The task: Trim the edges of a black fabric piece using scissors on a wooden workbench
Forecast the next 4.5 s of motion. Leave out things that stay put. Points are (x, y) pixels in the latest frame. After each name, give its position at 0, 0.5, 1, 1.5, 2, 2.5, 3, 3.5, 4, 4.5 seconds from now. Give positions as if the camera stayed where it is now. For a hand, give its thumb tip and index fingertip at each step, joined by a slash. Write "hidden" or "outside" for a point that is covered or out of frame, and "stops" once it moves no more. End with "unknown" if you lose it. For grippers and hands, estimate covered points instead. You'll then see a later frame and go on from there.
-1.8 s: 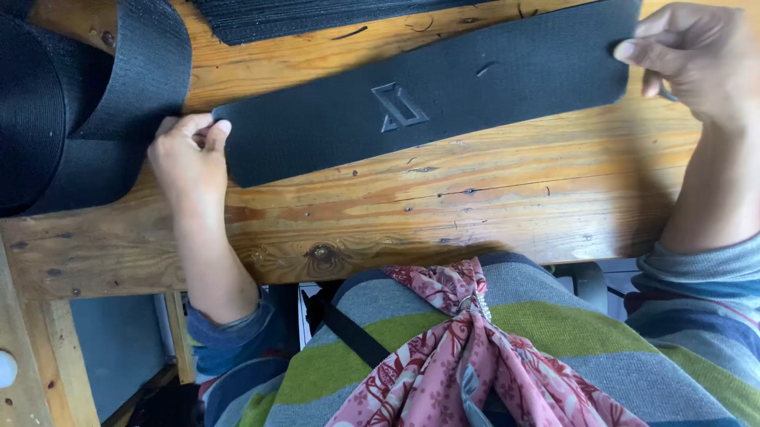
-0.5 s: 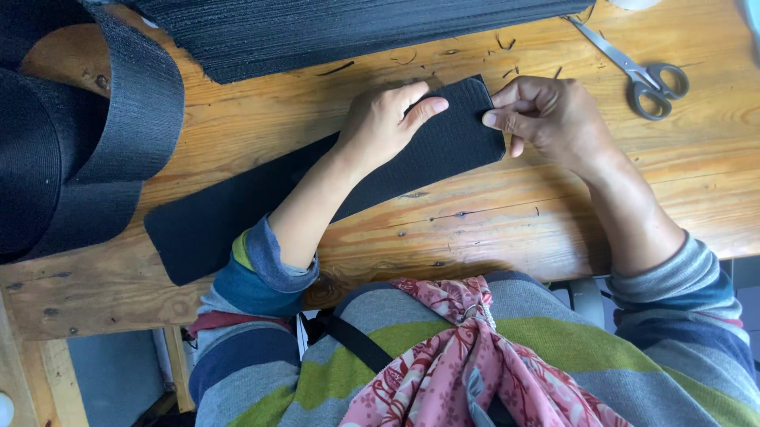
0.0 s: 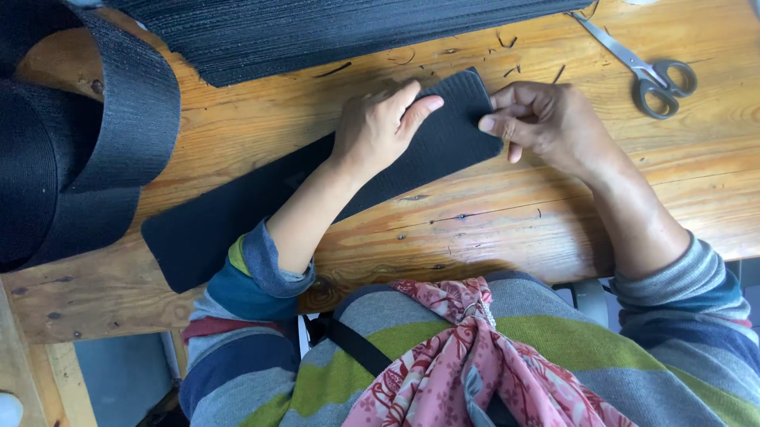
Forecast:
long black fabric strip with rounded corners: (327, 179) (312, 177) (309, 176) (305, 179) (303, 178) (300, 179) (298, 177) stops
scissors with dark handles: (642, 69) (642, 69) (642, 69) (638, 73) (621, 95) (593, 119) (579, 117) (580, 96) (557, 109) (461, 145)
left hand: (438, 102)/(412, 106) (404, 90)/(378, 105) (397, 88)/(371, 104) (392, 83)/(367, 100) (388, 81)/(366, 99) (382, 79)/(359, 99) (378, 76)/(352, 99) (373, 74)/(351, 96) (370, 72)/(349, 94) (358, 68)/(342, 89)
right hand: (483, 126)/(485, 117) (469, 129)/(474, 140) (606, 63)/(613, 67) (633, 97)/(655, 71) (648, 101)/(678, 81) (648, 128)/(635, 85) (624, 126)/(621, 99) (606, 120)/(615, 91) (543, 145)/(530, 127) (454, 184)/(469, 167)

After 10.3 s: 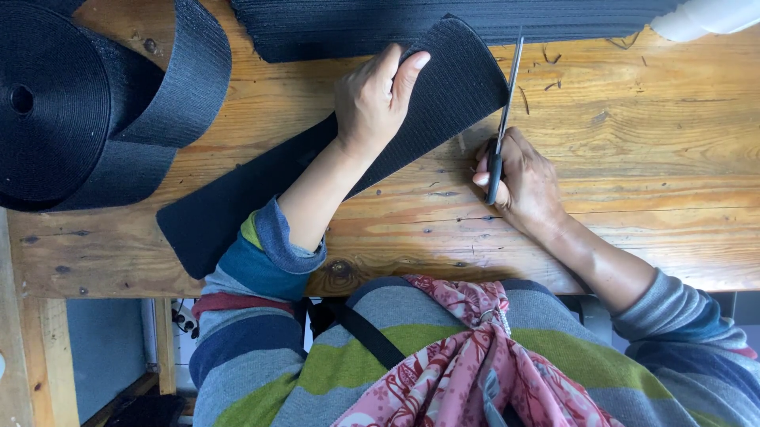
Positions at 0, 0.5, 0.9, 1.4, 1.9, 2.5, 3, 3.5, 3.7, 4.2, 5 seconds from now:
scissors with dark handles: (503, 125) (504, 123) (503, 124) (504, 123) (504, 123) (505, 123) (505, 123) (506, 122) (505, 124) (537, 108) (529, 143)
left hand: (423, 60)/(398, 80) (424, 61)/(399, 81) (425, 61)/(399, 82) (424, 61)/(397, 82) (426, 63)/(401, 81) (427, 62)/(400, 82) (427, 64)/(400, 82) (428, 63)/(400, 83) (428, 63)/(401, 83) (431, 69)/(403, 84) (433, 74)/(403, 91)
right hand: (477, 179)/(483, 170) (477, 176)/(484, 166) (477, 178)/(482, 168) (476, 176)/(482, 168) (475, 171)/(484, 160) (476, 177)/(483, 162) (473, 171)/(485, 160) (479, 177)/(483, 162) (479, 179)/(483, 164) (502, 161)/(505, 153) (519, 195)/(537, 175)

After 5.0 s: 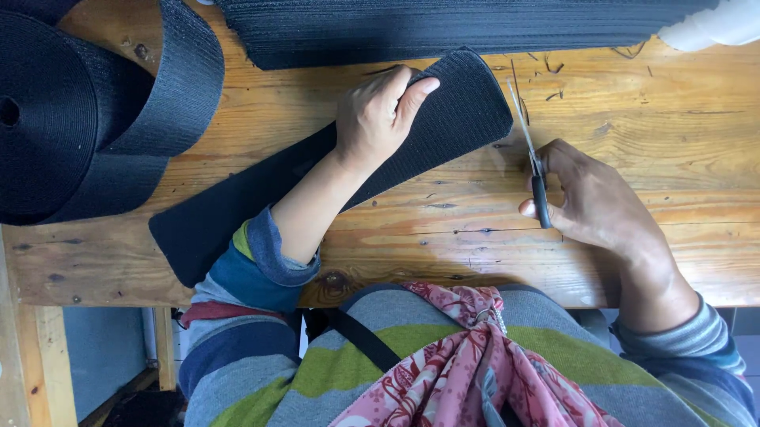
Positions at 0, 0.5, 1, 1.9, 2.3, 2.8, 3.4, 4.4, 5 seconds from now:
long black fabric strip with rounded corners: (334, 166) (336, 168) (343, 169) stops
left hand: (432, 85)/(401, 102) (434, 90)/(400, 108) (443, 98)/(412, 111) (454, 94)/(422, 109) stops

